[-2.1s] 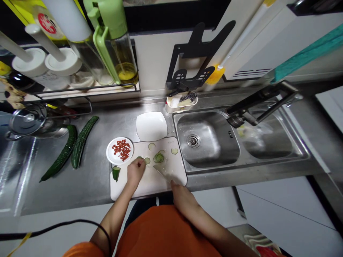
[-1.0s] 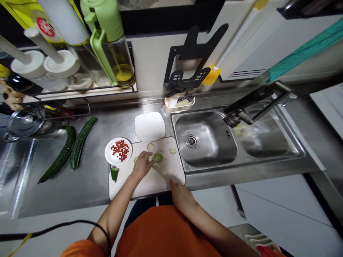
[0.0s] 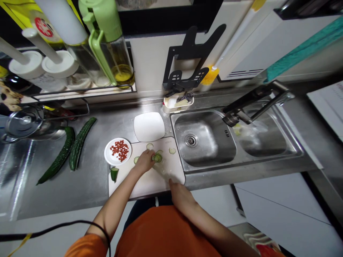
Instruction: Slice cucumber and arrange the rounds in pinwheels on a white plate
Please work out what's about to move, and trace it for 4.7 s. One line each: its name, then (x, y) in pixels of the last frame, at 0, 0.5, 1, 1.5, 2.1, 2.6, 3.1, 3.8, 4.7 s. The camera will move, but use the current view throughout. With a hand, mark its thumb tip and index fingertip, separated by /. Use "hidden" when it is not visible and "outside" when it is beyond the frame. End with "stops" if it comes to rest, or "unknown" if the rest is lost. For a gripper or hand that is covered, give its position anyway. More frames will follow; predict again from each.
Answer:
thin cucumber slice: (157, 158) (157, 157) (155, 159) (151, 162) (151, 162) (150, 161) (151, 162) (140, 160) (137, 160)
left hand: (153, 161)/(155, 156) (153, 160)/(156, 157) (151, 160)/(155, 159) (147, 162)/(149, 161) (146, 162)/(148, 164) (146, 162)/(148, 164) (147, 162)/(148, 164) (137, 161)/(139, 162) (151, 160)/(152, 159)
right hand: (178, 191)/(171, 184) (179, 190)/(170, 184) (179, 190)/(171, 183) (181, 191)/(171, 185) (174, 183)/(167, 175) (173, 183)/(166, 176) (175, 186)/(167, 180) (182, 191)/(172, 181) (181, 190)/(172, 183)

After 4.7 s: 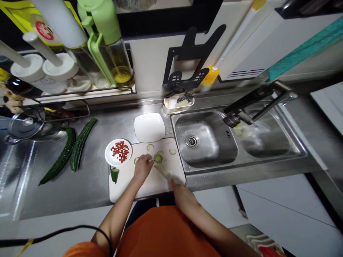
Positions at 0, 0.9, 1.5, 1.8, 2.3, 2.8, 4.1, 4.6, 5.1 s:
kitchen knife with black handle: (168, 176) (168, 177) (168, 176) (166, 172) (163, 171) (163, 172) hidden (169, 176) (168, 176)
thin cucumber slice: (158, 158) (158, 159) (151, 162) (149, 162) (150, 162) (150, 162) (138, 161) stops
left hand: (152, 161)/(152, 160) (156, 162)/(157, 159) (147, 163)/(148, 163) (146, 163)/(147, 163) (146, 163)/(147, 163) (146, 163)/(147, 163) (134, 161)/(136, 163) (135, 161)/(136, 158) (152, 159)/(154, 156)
right hand: (182, 191)/(172, 184) (181, 190)/(173, 185) (183, 192)/(173, 184) (175, 184)/(167, 176) (170, 181)/(164, 173) (172, 184)/(165, 175) unknown

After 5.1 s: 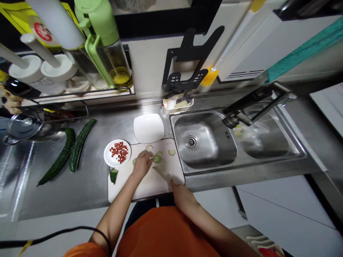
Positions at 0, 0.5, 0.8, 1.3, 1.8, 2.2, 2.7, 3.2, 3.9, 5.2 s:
kitchen knife with black handle: (167, 177) (167, 177) (167, 177) (167, 177) (167, 177) (166, 175) (161, 172) (159, 176) (162, 178) (165, 178)
thin cucumber slice: (157, 158) (157, 158) (157, 159) (157, 159) (151, 162) (148, 164) (148, 163) (148, 164) (148, 164) (137, 162)
left hand: (151, 159)/(153, 156) (156, 159)/(156, 156) (156, 159)/(156, 157) (156, 159)/(156, 159) (148, 162)/(149, 164) (145, 164)/(146, 166) (144, 163)/(145, 165) (144, 163)/(145, 164) (145, 163)/(145, 165) (133, 163)/(133, 161)
right hand: (181, 191)/(172, 183) (180, 191)/(172, 183) (181, 191)/(172, 184) (181, 191)/(172, 184) (181, 191)/(172, 184) (180, 190)/(170, 178) (169, 185)/(163, 175) (167, 185)/(161, 177) (173, 193)/(165, 185) (176, 194)/(168, 184)

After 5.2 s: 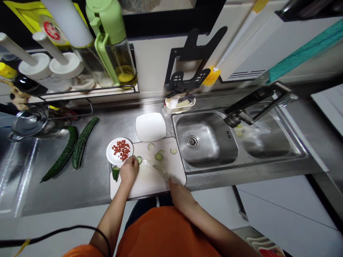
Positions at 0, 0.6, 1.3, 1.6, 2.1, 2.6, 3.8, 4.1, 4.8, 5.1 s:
kitchen knife with black handle: (167, 176) (167, 176) (167, 176) (167, 176) (167, 176) (165, 170) (164, 170) (166, 172) stops
thin cucumber slice: (159, 156) (159, 156) (159, 157) (159, 157) (153, 159) (151, 160) (151, 160) (152, 160) (140, 160) (139, 160)
left hand: (135, 161)/(135, 159) (154, 159)/(155, 155) (157, 158)/(157, 156) (158, 158)/(159, 157) (150, 159)/(151, 160) (147, 160)/(148, 161) (147, 159)/(148, 160) (148, 158)/(148, 160) (136, 161)/(137, 163) (135, 161)/(136, 162)
right hand: (178, 192)/(170, 182) (179, 192)/(171, 182) (179, 191)/(171, 182) (179, 190)/(171, 183) (180, 189)/(171, 182) (175, 180)/(167, 172) (173, 180)/(166, 173) (178, 185)/(170, 178) (181, 188)/(171, 177) (180, 187)/(172, 178)

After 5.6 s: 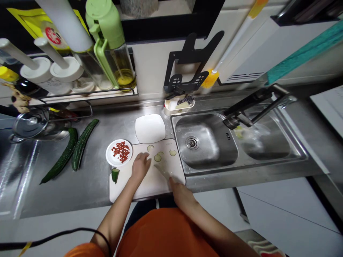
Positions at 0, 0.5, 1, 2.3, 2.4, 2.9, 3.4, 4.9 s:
thin cucumber slice: (158, 158) (158, 158) (158, 158) (151, 162) (151, 162) (151, 162) (152, 162) (139, 162)
left hand: (148, 159)/(149, 155) (155, 159)/(156, 156) (156, 159)/(157, 157) (147, 161)/(148, 162) (147, 161)/(148, 163) (147, 161)/(148, 162) (148, 161)/(148, 163) (134, 163)/(135, 164)
right hand: (179, 189)/(171, 180) (179, 188)/(171, 179) (179, 188)/(171, 179) (172, 184)/(165, 174) (171, 183)/(165, 174) (171, 182)/(165, 174) (173, 184)/(167, 177) (179, 191)/(171, 181)

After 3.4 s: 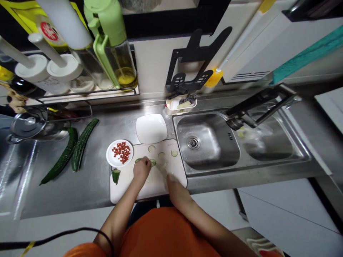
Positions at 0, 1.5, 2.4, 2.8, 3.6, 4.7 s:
kitchen knife with black handle: (165, 173) (169, 179) (177, 165) (175, 161) (172, 170) (172, 170)
white rounded square plate: (151, 128) (151, 128) (151, 128) (151, 128) (151, 128) (154, 137)
thin cucumber slice: (153, 163) (140, 163) stops
left hand: (149, 162)/(149, 164) (135, 164)/(136, 165) (136, 164)/(136, 160) (136, 164)/(136, 160) (137, 157)/(137, 153) (143, 151)/(142, 150)
right hand: (175, 186)/(168, 179) (181, 193)/(172, 182) (177, 170)/(175, 158) (174, 170)/(172, 158) (168, 146)/(169, 140) (172, 141)/(170, 138)

